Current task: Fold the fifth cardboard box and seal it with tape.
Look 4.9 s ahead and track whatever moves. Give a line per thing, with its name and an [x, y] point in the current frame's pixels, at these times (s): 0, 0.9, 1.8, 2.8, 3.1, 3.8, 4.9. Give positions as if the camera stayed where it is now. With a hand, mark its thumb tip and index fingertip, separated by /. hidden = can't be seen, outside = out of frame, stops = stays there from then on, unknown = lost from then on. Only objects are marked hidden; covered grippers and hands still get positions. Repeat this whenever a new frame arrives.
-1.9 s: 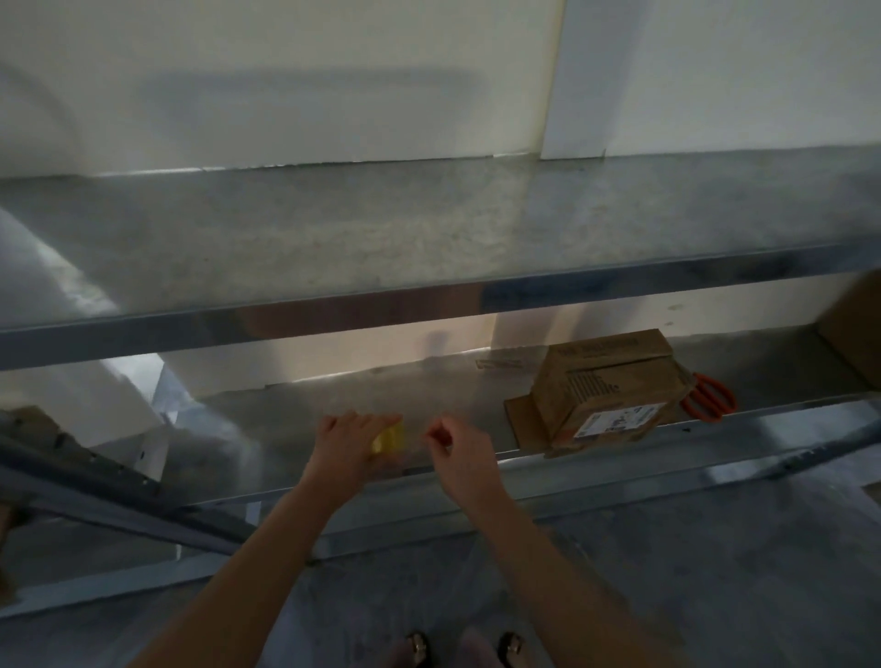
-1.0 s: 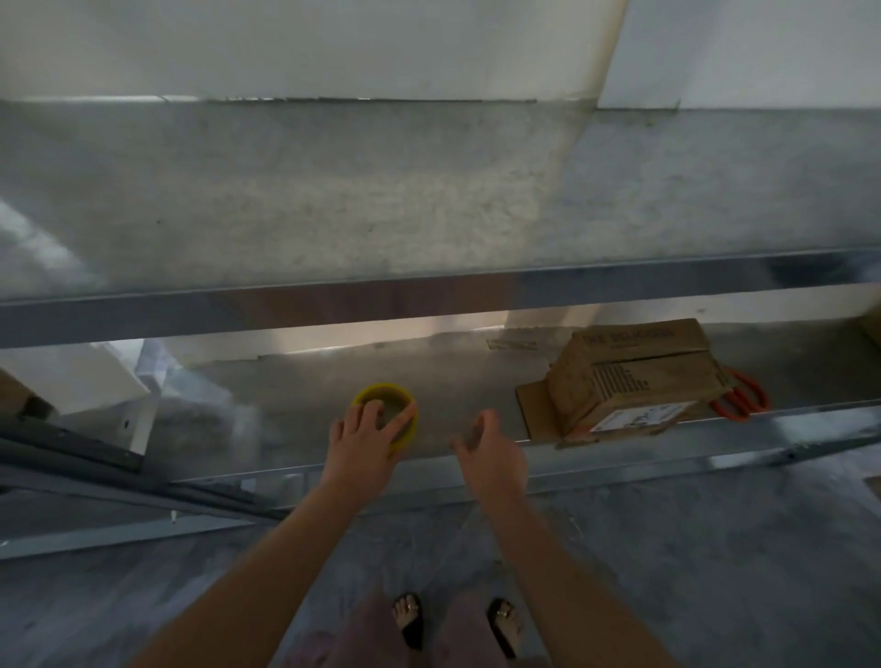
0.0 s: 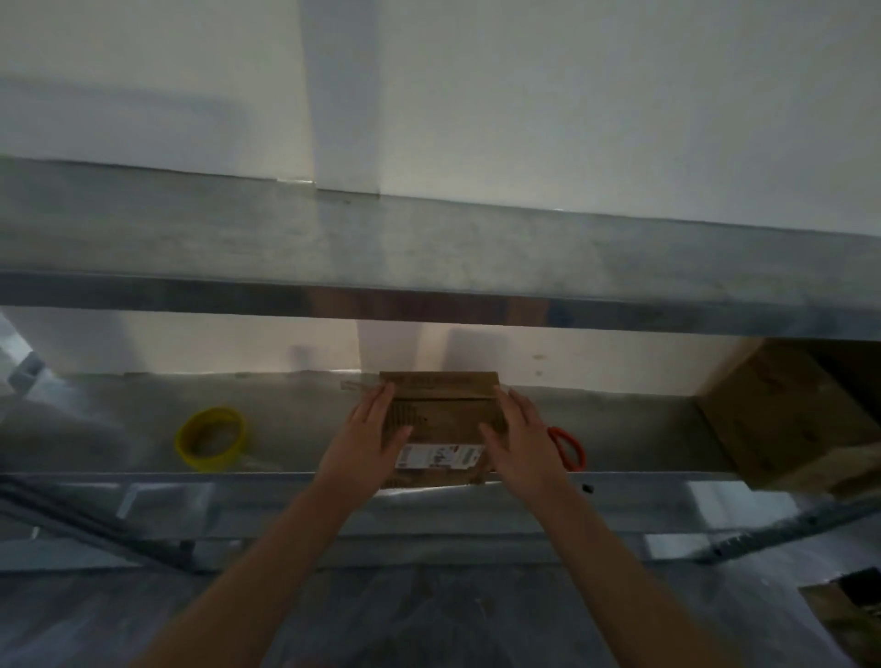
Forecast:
yellow tape roll: [212, 439] [212, 439] [212, 439] [212, 439] [212, 439] [215, 439] [276, 503]
small printed cardboard box: [440, 427] [435, 427] [408, 422] [394, 424] [401, 426] stops
left hand: [410, 424]/[392, 377] [430, 422]/[423, 389] [396, 468]/[376, 420] [348, 464]/[332, 411] [212, 464]/[210, 437] [195, 472]/[212, 439] [293, 495]/[290, 466]
right hand: [482, 422]/[499, 386] [471, 422]/[461, 395] [414, 432]/[443, 386] [401, 460]/[408, 412] [259, 483]/[269, 431] [265, 472]/[270, 471] [414, 459]/[415, 464]

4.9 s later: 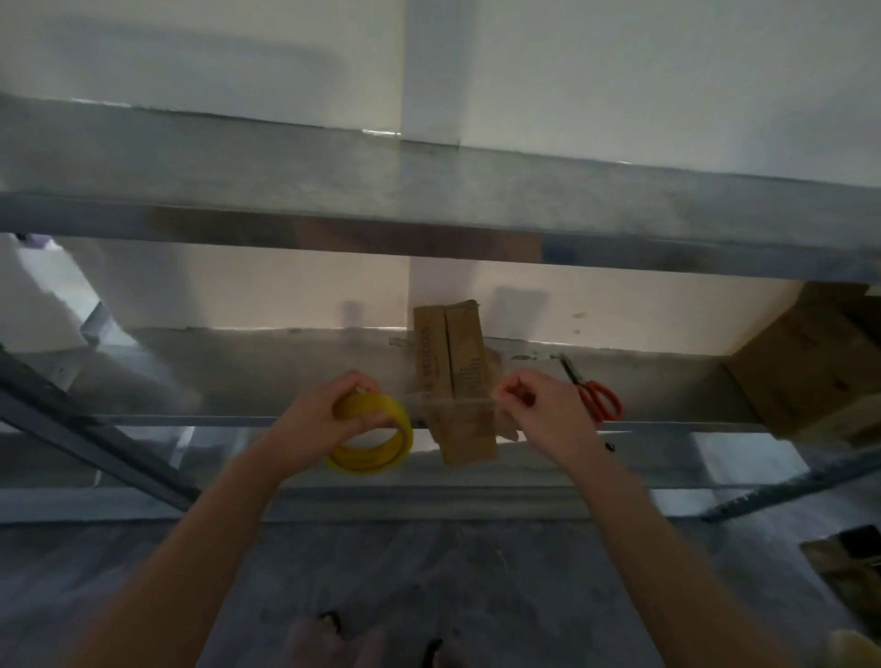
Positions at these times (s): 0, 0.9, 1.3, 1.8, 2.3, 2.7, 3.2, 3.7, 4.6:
yellow tape roll: [368, 431] [369, 421] [391, 410] [389, 403] [381, 415] [376, 413] [378, 399] [399, 410] [387, 413]
red-handled scissors: [589, 391] [589, 391] [589, 391] [589, 391] [589, 391] [589, 391] [589, 391] [586, 390] [596, 410]
left hand: [391, 419]/[382, 397] [389, 422]/[380, 403] [411, 420]/[413, 380] [412, 409]/[421, 359] [399, 417]/[405, 392] [397, 411]/[400, 390] [401, 380]/[405, 379] [417, 381]/[421, 382] [410, 384]/[414, 385]
right hand: [490, 393]/[493, 396] [504, 391]/[508, 387] [510, 401]/[513, 390] [493, 411]/[497, 399] [478, 396]/[489, 358] [481, 396]/[492, 360] [515, 403]/[525, 370] [589, 409]/[589, 382] [598, 428]/[607, 411]

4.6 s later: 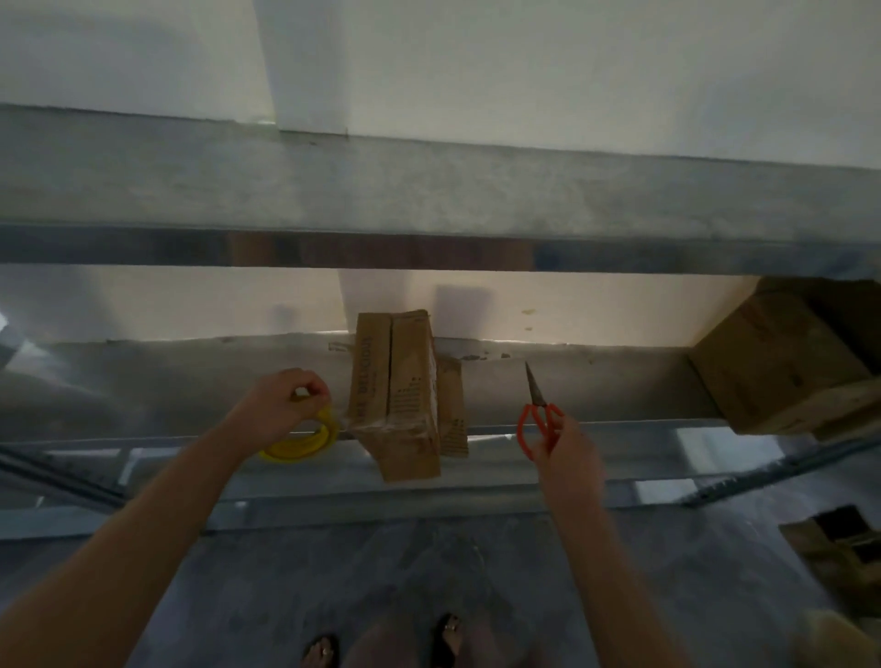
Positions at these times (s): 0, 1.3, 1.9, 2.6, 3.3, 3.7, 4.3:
yellow tape roll: [299, 432] [277, 446] [263, 451] [263, 453] [265, 447] [275, 447] [262, 444]
red-handled scissors: [538, 416] [377, 468] [322, 537] [300, 501] [308, 498] [312, 503] [320, 498]
left hand: [325, 399]/[329, 400] [308, 407]/[306, 412] [300, 411]/[297, 415] [294, 410]/[298, 414] [297, 409]/[298, 413] [304, 414]/[301, 420] [294, 408]/[293, 414]
right hand: [536, 437]/[548, 418] [380, 474]/[402, 452] [317, 529]/[337, 539] [303, 487]/[310, 507] [306, 487]/[312, 504] [306, 486]/[318, 503] [315, 489]/[318, 505]

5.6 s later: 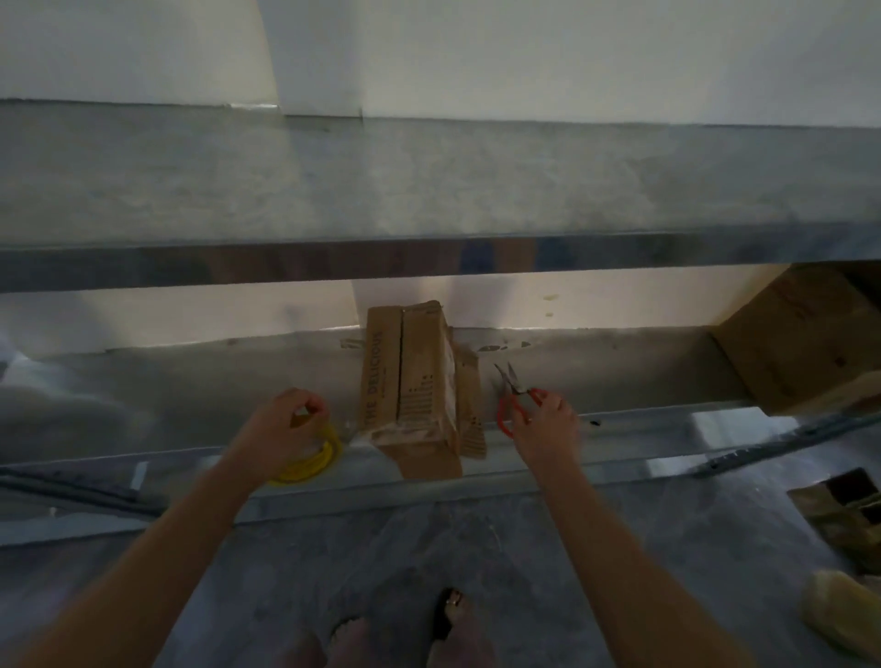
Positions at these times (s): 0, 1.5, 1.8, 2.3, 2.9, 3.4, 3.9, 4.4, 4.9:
yellow tape roll: [304, 450] [296, 461] [311, 457] [313, 462] [320, 464] [333, 457] [318, 465] [303, 497] [298, 491]
red-handled scissors: [519, 401] [510, 383] [510, 383] [510, 383] [510, 383] [518, 379] [534, 394] [417, 526] [380, 543]
left hand: [321, 415]/[325, 415] [321, 418]/[320, 421] [340, 427]/[340, 427] [343, 423]/[341, 427] [351, 426]/[350, 429] [357, 418]/[357, 421] [340, 423]/[341, 428] [333, 447]/[334, 453] [332, 440]/[329, 446]
right hand: [515, 408]/[546, 401] [362, 422]/[382, 394] [379, 428]/[398, 397] [382, 422]/[398, 390] [485, 409]/[502, 386] [513, 402]/[530, 378] [534, 411]/[548, 416] [398, 547]/[432, 526] [374, 555]/[370, 569]

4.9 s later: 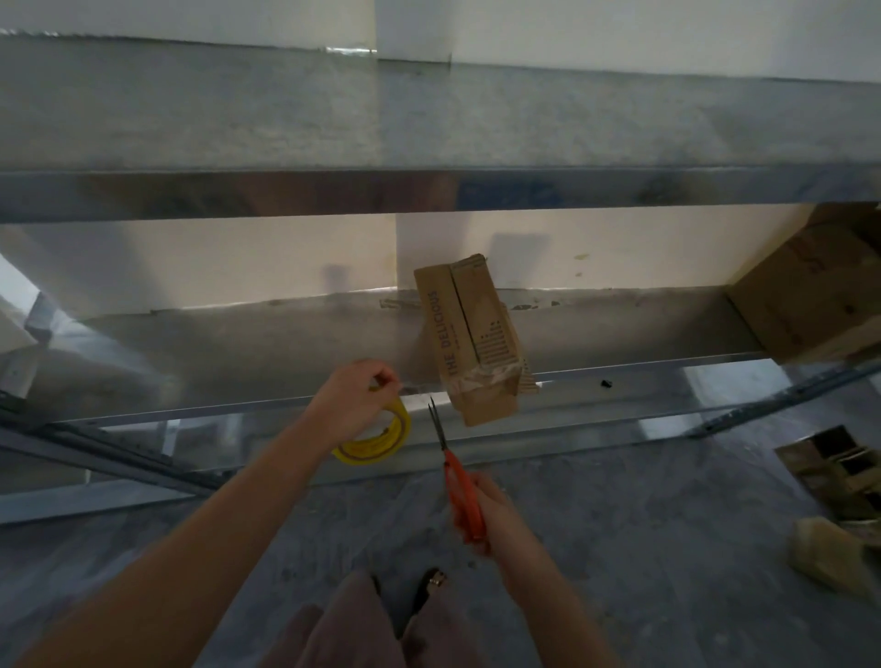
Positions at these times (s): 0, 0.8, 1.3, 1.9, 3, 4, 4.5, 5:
yellow tape roll: [372, 428] [372, 424] [373, 421] [380, 405] [335, 422] [325, 360] stops
small printed cardboard box: [469, 335] [469, 335] [469, 335] [469, 335] [474, 330] [487, 324] [486, 323] [493, 329]
red-handled scissors: [454, 471] [447, 452] [448, 446] [449, 449] [465, 428] [492, 417] [489, 418] [501, 426]
left hand: [399, 383]/[398, 387] [399, 378]/[400, 384] [399, 375]/[400, 381] [404, 370]/[404, 375] [350, 383]/[351, 386] [351, 393]/[352, 394] [375, 412]/[366, 356] [475, 401]/[476, 333]
right hand: [450, 480]/[447, 493] [443, 449]/[440, 471] [448, 456]/[444, 466] [446, 453]/[445, 465] [459, 419]/[473, 430] [485, 410]/[492, 406] [485, 413]/[490, 417] [491, 417]/[498, 419]

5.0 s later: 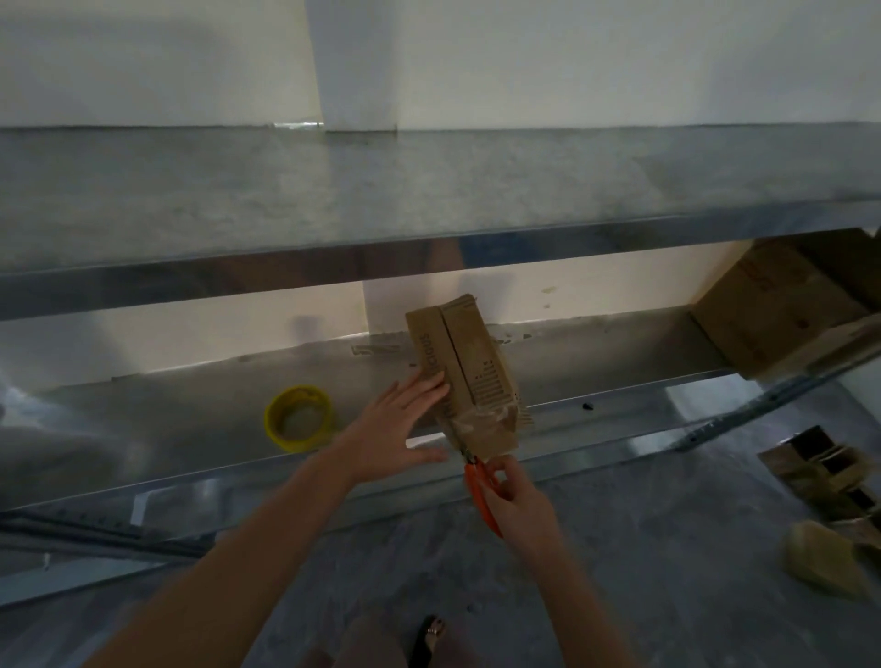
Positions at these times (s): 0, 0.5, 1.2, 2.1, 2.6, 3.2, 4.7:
small printed cardboard box: [464, 373] [489, 374] [489, 370] [495, 370] stops
red-handled scissors: [478, 477] [489, 484] [600, 488] [559, 367] [568, 366] stops
left hand: [450, 451]/[447, 379] [479, 457]/[481, 370] [486, 449]/[480, 367] [508, 448]/[471, 371] [465, 411]/[474, 375] [467, 415]/[465, 425] [496, 426]/[481, 366]
right hand: [467, 466]/[476, 467] [480, 488]/[498, 471] [592, 494]/[615, 480] [567, 372]/[570, 360] [529, 398]/[525, 367] [525, 392]/[522, 361] [531, 422]/[523, 358]

